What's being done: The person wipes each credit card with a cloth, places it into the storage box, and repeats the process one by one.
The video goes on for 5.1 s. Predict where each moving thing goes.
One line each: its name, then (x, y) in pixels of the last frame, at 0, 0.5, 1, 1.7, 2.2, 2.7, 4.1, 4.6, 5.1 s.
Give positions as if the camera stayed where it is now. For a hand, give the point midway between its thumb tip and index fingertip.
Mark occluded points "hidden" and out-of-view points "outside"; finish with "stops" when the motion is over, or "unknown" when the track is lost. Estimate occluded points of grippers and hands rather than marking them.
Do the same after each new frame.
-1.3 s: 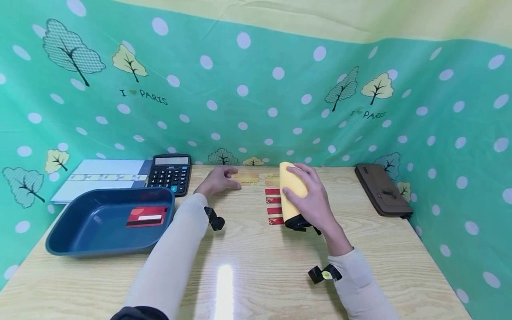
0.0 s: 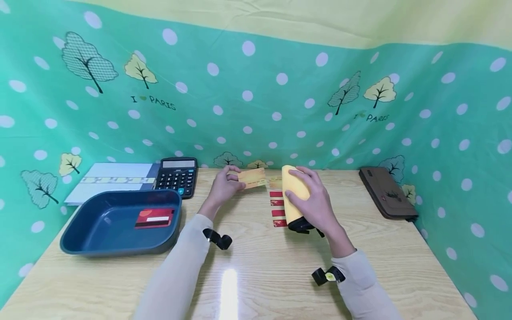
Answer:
yellow cloth wrapped around a black holder: (294, 197) (291, 199) (280, 205) (275, 207) (267, 213) (265, 215) (289, 200) stops
gold credit card: (251, 179) (249, 184) (252, 191) (252, 193) (249, 196) (248, 198) (248, 182) stops
left hand: (239, 179) (236, 184) (237, 191) (242, 190) (244, 192) (245, 194) (229, 184) stops
right hand: (285, 182) (281, 185) (269, 191) (264, 195) (255, 202) (252, 203) (279, 186) stops

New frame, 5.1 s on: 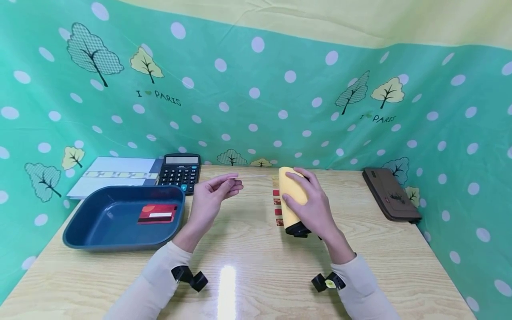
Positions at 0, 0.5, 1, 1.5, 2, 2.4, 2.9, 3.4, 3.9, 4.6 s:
yellow cloth wrapped around a black holder: (293, 200) (292, 201) (290, 201) (286, 203) (284, 205) (282, 206) (275, 211) (269, 215) (278, 208) (293, 199)
gold credit card: (253, 177) (248, 181) (248, 183) (253, 185) (255, 187) (255, 190) (254, 193) (251, 195) (257, 192) (262, 189)
left hand: (232, 179) (229, 181) (230, 180) (235, 182) (239, 185) (242, 187) (247, 189) (248, 191) (248, 190) (244, 187)
right hand: (283, 185) (282, 186) (280, 187) (276, 189) (273, 191) (271, 193) (263, 199) (256, 204) (266, 195) (283, 186)

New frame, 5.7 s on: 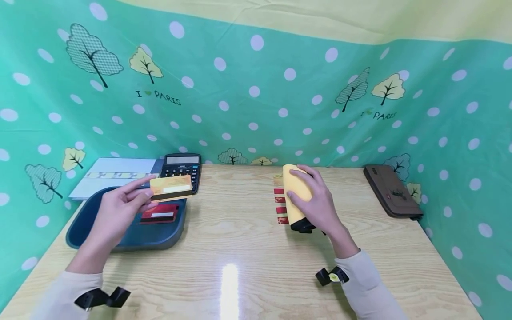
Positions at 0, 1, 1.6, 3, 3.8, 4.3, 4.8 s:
yellow cloth wrapped around a black holder: (297, 196) (298, 196) (301, 195) (331, 186) stops
gold credit card: (171, 188) (159, 212) (154, 215) (159, 222) stops
red credit card with gold stripe: (283, 216) (283, 216) (283, 216) (283, 216) (283, 216) (294, 216) (295, 216)
left hand: (146, 182) (140, 202) (138, 204) (255, 206) (278, 215) stops
right hand: (287, 182) (289, 182) (292, 181) (322, 168) stops

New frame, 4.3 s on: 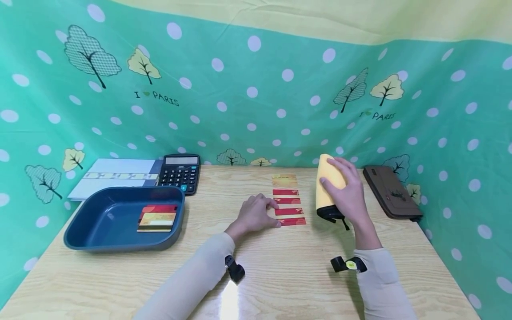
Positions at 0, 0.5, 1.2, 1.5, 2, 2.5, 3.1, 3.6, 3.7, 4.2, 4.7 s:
yellow cloth wrapped around a black holder: (330, 187) (330, 187) (321, 190) (311, 192) (293, 199) (283, 205) (274, 211) (270, 214) (271, 214) (280, 207) (290, 201)
red credit card with gold stripe: (290, 217) (290, 217) (265, 200) (253, 189) (250, 185) (252, 187) (252, 192) (250, 192) (250, 192) (255, 193) (257, 187)
left hand: (277, 220) (277, 218) (251, 200) (239, 189) (236, 183) (241, 185) (247, 189) (249, 191) (250, 191) (248, 190) (243, 186)
right hand: (323, 169) (324, 169) (312, 173) (302, 176) (283, 185) (271, 192) (262, 199) (258, 202) (258, 201) (267, 194) (279, 187)

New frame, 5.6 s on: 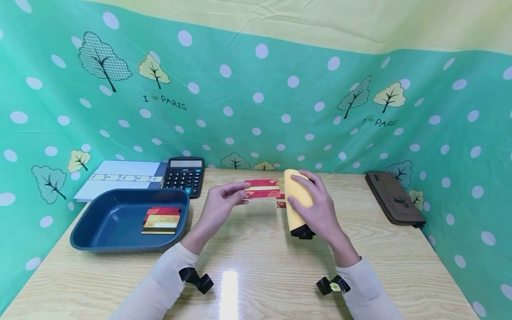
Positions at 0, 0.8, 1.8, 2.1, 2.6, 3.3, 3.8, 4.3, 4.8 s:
yellow cloth wrapped around a black holder: (298, 203) (297, 203) (290, 207) (288, 208) (286, 210) (273, 219) (282, 211) (296, 203) (300, 202)
red credit card with gold stripe: (262, 188) (256, 185) (258, 189) (259, 190) (260, 192) (255, 198) (260, 197) (264, 190) (216, 181)
left hand: (244, 189) (237, 183) (240, 184) (243, 187) (247, 190) (252, 194) (252, 193) (244, 188) (195, 175)
right hand: (288, 189) (287, 189) (281, 193) (278, 195) (275, 197) (261, 206) (270, 198) (285, 189) (289, 187)

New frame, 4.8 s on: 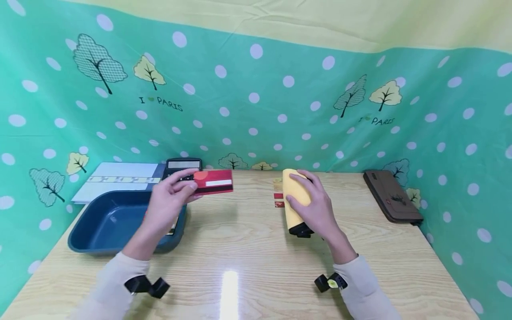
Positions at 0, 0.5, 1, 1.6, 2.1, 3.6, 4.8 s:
yellow cloth wrapped around a black holder: (297, 202) (294, 202) (294, 203) (294, 203) (293, 204) (313, 195) (330, 189)
red credit card with gold stripe: (213, 181) (163, 194) (156, 210) (159, 213) (159, 214) (163, 222) (163, 222)
left hand: (192, 176) (138, 187) (134, 204) (139, 204) (139, 205) (241, 193) (275, 201)
right hand: (286, 187) (284, 188) (284, 189) (283, 189) (283, 189) (304, 179) (324, 172)

